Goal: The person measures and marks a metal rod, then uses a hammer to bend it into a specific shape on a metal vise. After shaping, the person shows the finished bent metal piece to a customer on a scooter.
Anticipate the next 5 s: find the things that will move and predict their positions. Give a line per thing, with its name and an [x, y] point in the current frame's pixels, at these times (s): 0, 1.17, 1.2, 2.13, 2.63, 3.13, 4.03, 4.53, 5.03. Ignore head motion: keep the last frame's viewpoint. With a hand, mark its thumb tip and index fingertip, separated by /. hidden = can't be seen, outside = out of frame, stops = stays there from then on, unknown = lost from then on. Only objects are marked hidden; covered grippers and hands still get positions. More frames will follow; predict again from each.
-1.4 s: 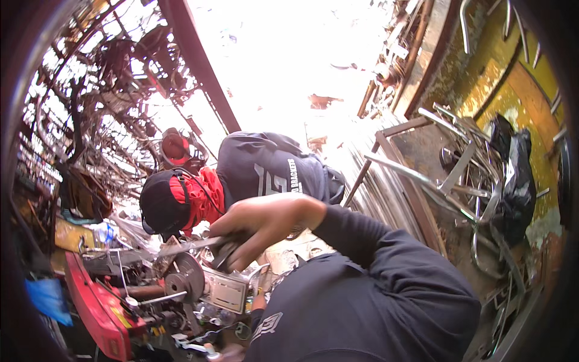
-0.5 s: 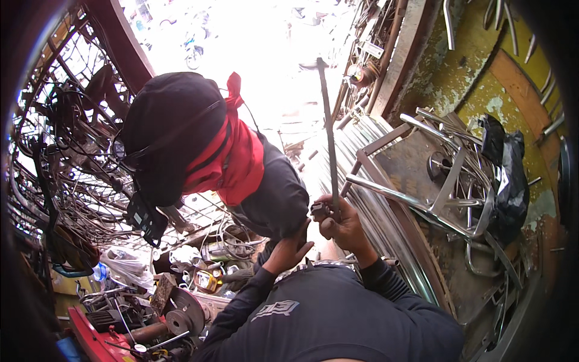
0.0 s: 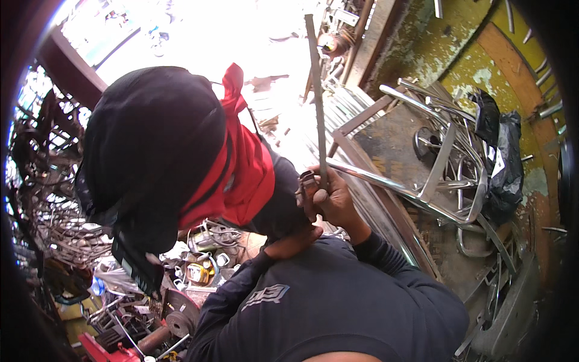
long flat metal bar: [318, 104] hidden hidden [257, 125] [263, 121] [248, 59] [190, 34] [189, 18] [192, 10]
small rusty metal bracket: [308, 186] hidden hidden hidden [262, 139] [244, 81] [167, 38] [172, 13] [178, 3]
left hand: [321, 231]/[319, 224] [295, 278]/[282, 267] [291, 280]/[277, 269] [237, 227]/[233, 224] [229, 148]/[231, 152] [240, 79]/[246, 83] [166, 40]/[164, 39] [172, 14]/[169, 14] [177, 4]/[176, 3]
right hand: [321, 195]/[304, 170] [268, 195]/[267, 199] [269, 196]/[269, 200] [257, 138]/[259, 143] [260, 133]/[259, 135] [248, 73]/[243, 78] [201, 34]/[201, 34] [199, 15]/[198, 15] [198, 10]/[197, 8]

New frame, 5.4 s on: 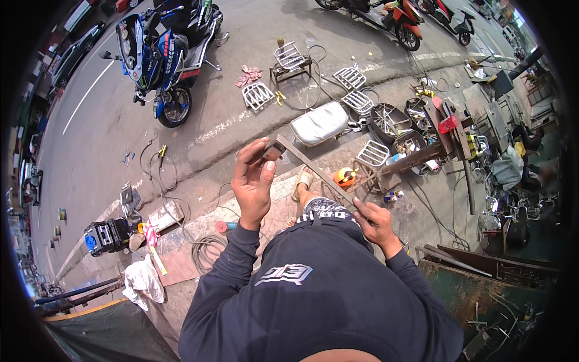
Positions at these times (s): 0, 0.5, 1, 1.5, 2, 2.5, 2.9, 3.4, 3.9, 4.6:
long flat metal bar: [318, 173] [303, 101] [306, 84] [312, 91] [305, 84] [270, 79] [242, 82] [224, 63] [224, 53] [231, 54]
small rusty metal bracket: [273, 151] [259, 67] [262, 44] [268, 35] [265, 34] [225, 45] [197, 63] [180, 66] [180, 66] [188, 69]
left hand: [273, 164]/[263, 144] [260, 77]/[251, 63] [259, 52]/[256, 39] [263, 43]/[264, 30] [261, 40]/[262, 30] [225, 49]/[223, 44] [197, 66]/[194, 62] [185, 74]/[175, 61] [185, 75]/[177, 64] [188, 81]/[178, 64]
right hand: [356, 214]/[354, 199] [344, 133]/[338, 115] [341, 122]/[338, 103] [323, 131]/[327, 116] [311, 127]/[316, 113] [295, 111]/[295, 104] [271, 107]/[266, 97] [289, 65]/[269, 54] [291, 34]/[269, 28] [307, 28]/[280, 22]

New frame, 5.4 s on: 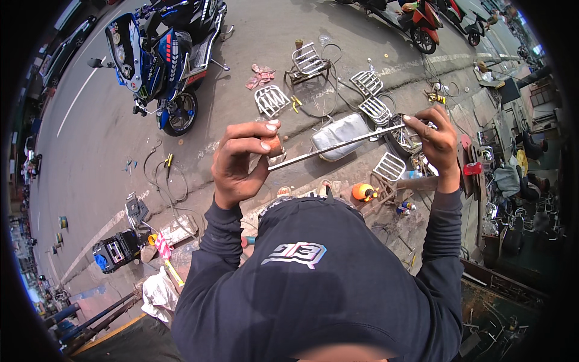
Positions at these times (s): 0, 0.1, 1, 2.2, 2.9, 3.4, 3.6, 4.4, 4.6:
long flat metal bar: [338, 146] [339, 147] [356, 218] [325, 126] [356, 143] [367, 141] [369, 142] [368, 145] [364, 136]
left hand: [267, 156]/[265, 147] [266, 153]/[263, 138] [260, 202]/[257, 204] [247, 207]/[248, 208] [251, 197]/[249, 194] [258, 192]/[256, 190] [248, 197]/[245, 195] [256, 193]/[250, 189] [249, 195]/[241, 191]
right hand: [417, 129]/[403, 117] [413, 142]/[404, 130] [341, 233]/[342, 236] [336, 161]/[336, 158] [354, 171]/[353, 170] [361, 175]/[362, 174] [363, 176]/[364, 174] [362, 175]/[361, 176] [360, 171]/[358, 171]

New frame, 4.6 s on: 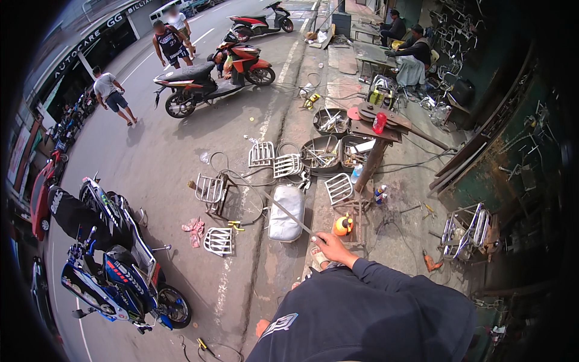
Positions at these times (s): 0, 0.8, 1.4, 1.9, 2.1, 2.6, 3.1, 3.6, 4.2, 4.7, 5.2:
long flat metal bar: [289, 214] [258, 201] [255, 217] [247, 224] [254, 229] [266, 241] [276, 234] [272, 253] [272, 256] [269, 268] [253, 271]
small rusty metal bracket: hidden hidden [249, 256] [244, 250] [243, 248] [239, 243] [220, 249] [225, 260] [223, 259] hidden hidden
white marker with black cap: hidden [287, 232] [282, 234] [280, 248] [285, 250] [309, 248] [328, 242] [328, 250] [316, 253] [298, 252] [264, 242]
left hand: [273, 322]/[265, 324] [289, 262]/[285, 257] [255, 261]/[250, 253] [267, 258]/[265, 249] [275, 258]/[273, 251] [228, 245]/[227, 227] [216, 256]/[216, 239] [231, 259]/[230, 246] [229, 251]/[229, 245] [222, 245]/[226, 242] [221, 252]/[225, 248]
right hand: [313, 239]/[313, 238] [284, 235]/[282, 242] [292, 237]/[283, 225] [300, 246]/[285, 237] [303, 252]/[291, 242] [309, 261]/[311, 250] [329, 257]/[331, 253] [329, 261]/[330, 254] [323, 260]/[323, 263] [302, 247]/[295, 260] [252, 241]/[251, 238]

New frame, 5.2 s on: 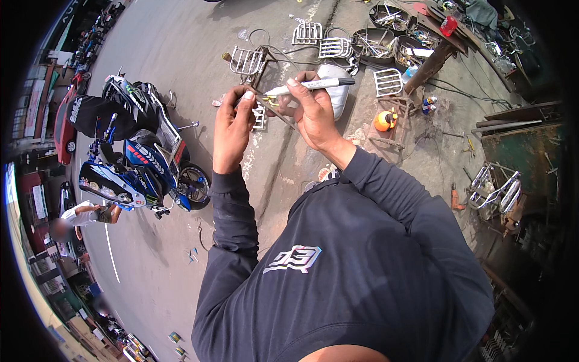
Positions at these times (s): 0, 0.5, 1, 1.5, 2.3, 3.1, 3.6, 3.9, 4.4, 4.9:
right hand: [293, 83]/[294, 80] [283, 87]/[282, 88] [282, 83]/[283, 87] [285, 81]/[284, 86] [284, 83]/[283, 89] [284, 83]/[283, 88] [283, 87]/[282, 91] [288, 83]/[285, 89] [291, 90]/[289, 87] [290, 89]/[287, 87]

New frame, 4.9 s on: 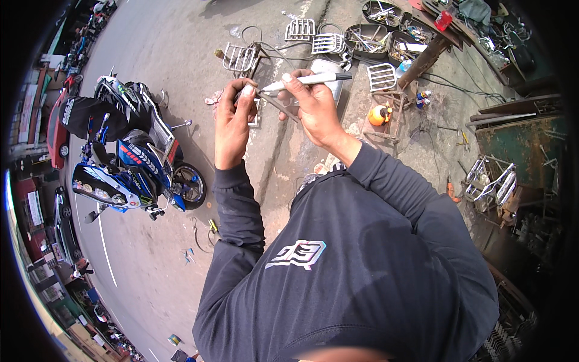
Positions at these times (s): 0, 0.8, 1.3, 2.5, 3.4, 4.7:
long flat metal bar: [292, 118] [332, 85] [437, 74] [482, 107] [465, 160] [476, 258]
small rusty metal bracket: hidden [298, 123] [368, 150] hidden hidden [437, 155]
white marker with black cap: [306, 81] [352, 79] [456, 73] [486, 126] hidden hidden
left hand: [251, 90]/[255, 85] [298, 104]/[298, 108] [379, 130]/[374, 140] [465, 120]/[466, 111] [335, 144]/[334, 144] [438, 164]/[433, 161]
right hand: [290, 80]/[286, 78] [342, 70]/[343, 63] [446, 59]/[446, 58] [488, 123]/[479, 123] [479, 152]/[469, 147] [488, 271]/[486, 264]

